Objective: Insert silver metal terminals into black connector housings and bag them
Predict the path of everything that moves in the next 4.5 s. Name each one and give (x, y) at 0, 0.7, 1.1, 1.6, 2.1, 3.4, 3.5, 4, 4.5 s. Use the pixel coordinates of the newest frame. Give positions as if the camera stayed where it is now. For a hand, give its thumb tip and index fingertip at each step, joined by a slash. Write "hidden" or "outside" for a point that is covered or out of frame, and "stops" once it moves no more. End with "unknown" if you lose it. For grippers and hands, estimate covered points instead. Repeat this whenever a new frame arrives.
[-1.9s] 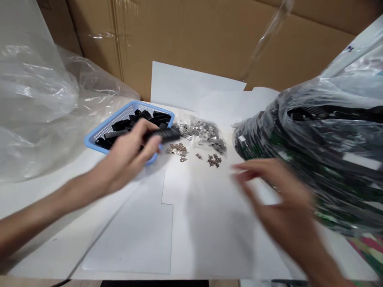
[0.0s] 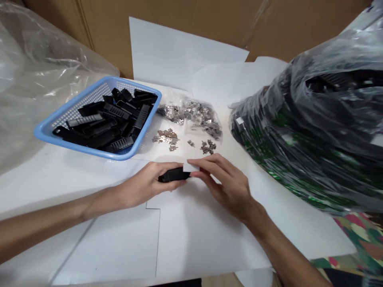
black connector housing: (175, 175) (178, 173) (177, 171) (177, 168) (176, 164) (175, 171) (175, 172) (174, 169) (173, 173)
small white label: (191, 167) (178, 172) (177, 174) (174, 169) hidden hidden hidden hidden hidden
silver metal terminal: hidden hidden hidden hidden (195, 153) (192, 158) (190, 159) (188, 163) hidden
left hand: (189, 181)/(188, 182) (188, 180)/(194, 171) (183, 177)/(194, 159) (181, 174)/(190, 158) (180, 170)/(179, 155) (177, 181)/(176, 171) (177, 181)/(175, 171) (177, 178)/(174, 169) (175, 180)/(192, 169)
right hand: (195, 173)/(183, 161) (196, 153)/(188, 139) (195, 147)/(190, 146) (191, 148)/(189, 150) (195, 157)/(197, 152) (196, 159)/(192, 154) (195, 160)/(191, 156) (191, 169)/(184, 160) (186, 175)/(187, 143)

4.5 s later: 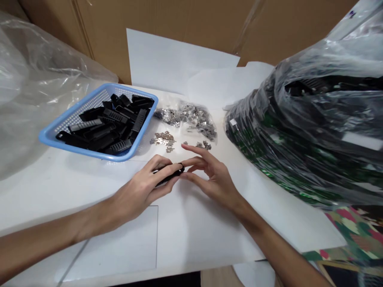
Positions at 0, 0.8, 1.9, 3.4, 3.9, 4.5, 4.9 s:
black connector housing: (169, 173) (164, 169) (163, 192) (163, 182) stops
left hand: (171, 179)/(186, 168) (168, 174)/(180, 168) (166, 191)/(172, 169) (169, 186)/(167, 177) (171, 184)/(167, 178) (169, 183)/(165, 178) (169, 184)/(175, 173)
right hand: (181, 174)/(181, 145) (177, 172)/(175, 148) (173, 159)/(169, 157) (175, 168)/(177, 176) (175, 168)/(177, 178) (176, 169)/(174, 176) (175, 176)/(172, 172)

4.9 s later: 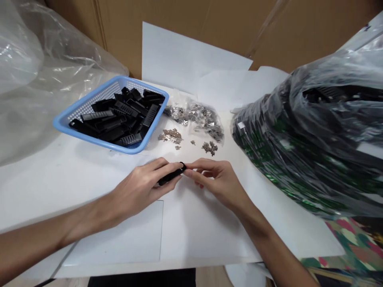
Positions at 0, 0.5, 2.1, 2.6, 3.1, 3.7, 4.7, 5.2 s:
black connector housing: hidden hidden hidden (137, 132) (176, 165) (179, 179) stops
black connector housing: hidden hidden hidden (133, 122) (169, 159) (165, 159) (157, 159) (157, 159)
small white label: hidden hidden hidden hidden hidden (192, 184) (184, 183) (180, 183)
left hand: (177, 179)/(184, 168) (177, 181)/(185, 172) (94, 118)/(93, 117) (123, 134)/(128, 138) (169, 163)/(177, 152) (184, 184)/(175, 162) (188, 192)/(188, 183) (186, 188)/(189, 183)

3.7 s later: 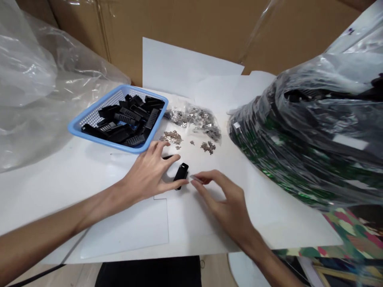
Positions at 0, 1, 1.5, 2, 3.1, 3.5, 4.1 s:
black connector housing: (181, 175) (180, 178) (180, 177) (180, 178) (182, 166) (180, 164) (170, 163)
black connector housing: (167, 158) (157, 159) stops
small white label: (192, 178) (185, 177) (181, 177) (182, 178) (183, 168) (181, 167) hidden
silver metal terminal: hidden hidden hidden hidden hidden (188, 141) (186, 155)
left hand: (186, 179)/(176, 160) (189, 185)/(189, 178) (187, 181)/(189, 178) (190, 183)/(192, 175) (188, 159)/(187, 173) (186, 159)/(188, 168) (179, 167)/(180, 158)
right hand: (197, 181)/(195, 179) (196, 171)/(194, 165) (187, 179)/(181, 173) (198, 162)/(192, 152) (189, 141)/(188, 142) (191, 139)/(190, 144) (188, 152)/(184, 154)

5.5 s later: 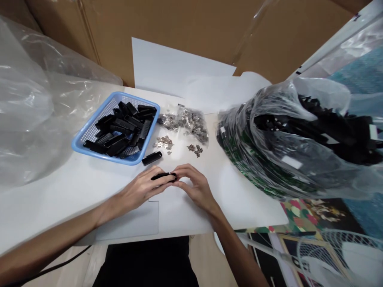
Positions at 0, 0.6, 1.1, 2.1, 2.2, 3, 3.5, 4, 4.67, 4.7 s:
silver metal terminal: hidden hidden hidden hidden (178, 159) (171, 171) (171, 169) hidden hidden hidden
left hand: (167, 185)/(179, 177) (168, 173)/(171, 173) (166, 184)/(170, 175) (166, 176)/(167, 170) (166, 177)/(167, 168) (162, 178)/(167, 167) (164, 180)/(169, 169) (165, 177)/(170, 165) (165, 179)/(175, 169) (165, 179)/(175, 169)
right hand: (173, 182)/(172, 176) (173, 178)/(170, 164) (175, 169)/(168, 162) (180, 155)/(176, 158) (180, 157)/(177, 160) (175, 170)/(170, 165) (174, 171)/(170, 156) (171, 176)/(168, 166) (173, 175)/(170, 168) (173, 175)/(170, 168)

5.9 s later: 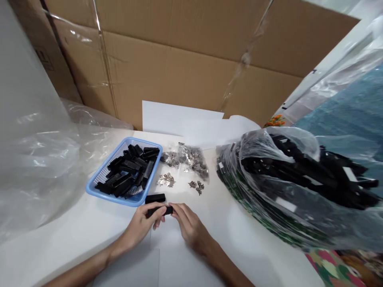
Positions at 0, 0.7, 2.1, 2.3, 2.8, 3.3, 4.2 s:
black connector housing: (160, 211) (323, 175) hidden hidden hidden hidden hidden
black connector housing: (155, 199) (163, 197) (169, 210) (169, 221) (171, 229) (172, 223) (169, 217)
small white label: hidden hidden (181, 242) (187, 230) (174, 231) (173, 224) (170, 220)
left hand: (168, 206)/(170, 214) (168, 203)/(171, 187) (174, 207)/(173, 216) (172, 206)/(179, 225) (177, 219)/(180, 231) (175, 214)/(181, 228) (172, 209)/(180, 213)
right hand: (177, 215)/(166, 203) (311, 192)/(332, 187) (187, 246)/(182, 244) (189, 236)/(186, 227) (182, 232)/(170, 224) (185, 218)/(179, 203) (203, 188)/(201, 185)

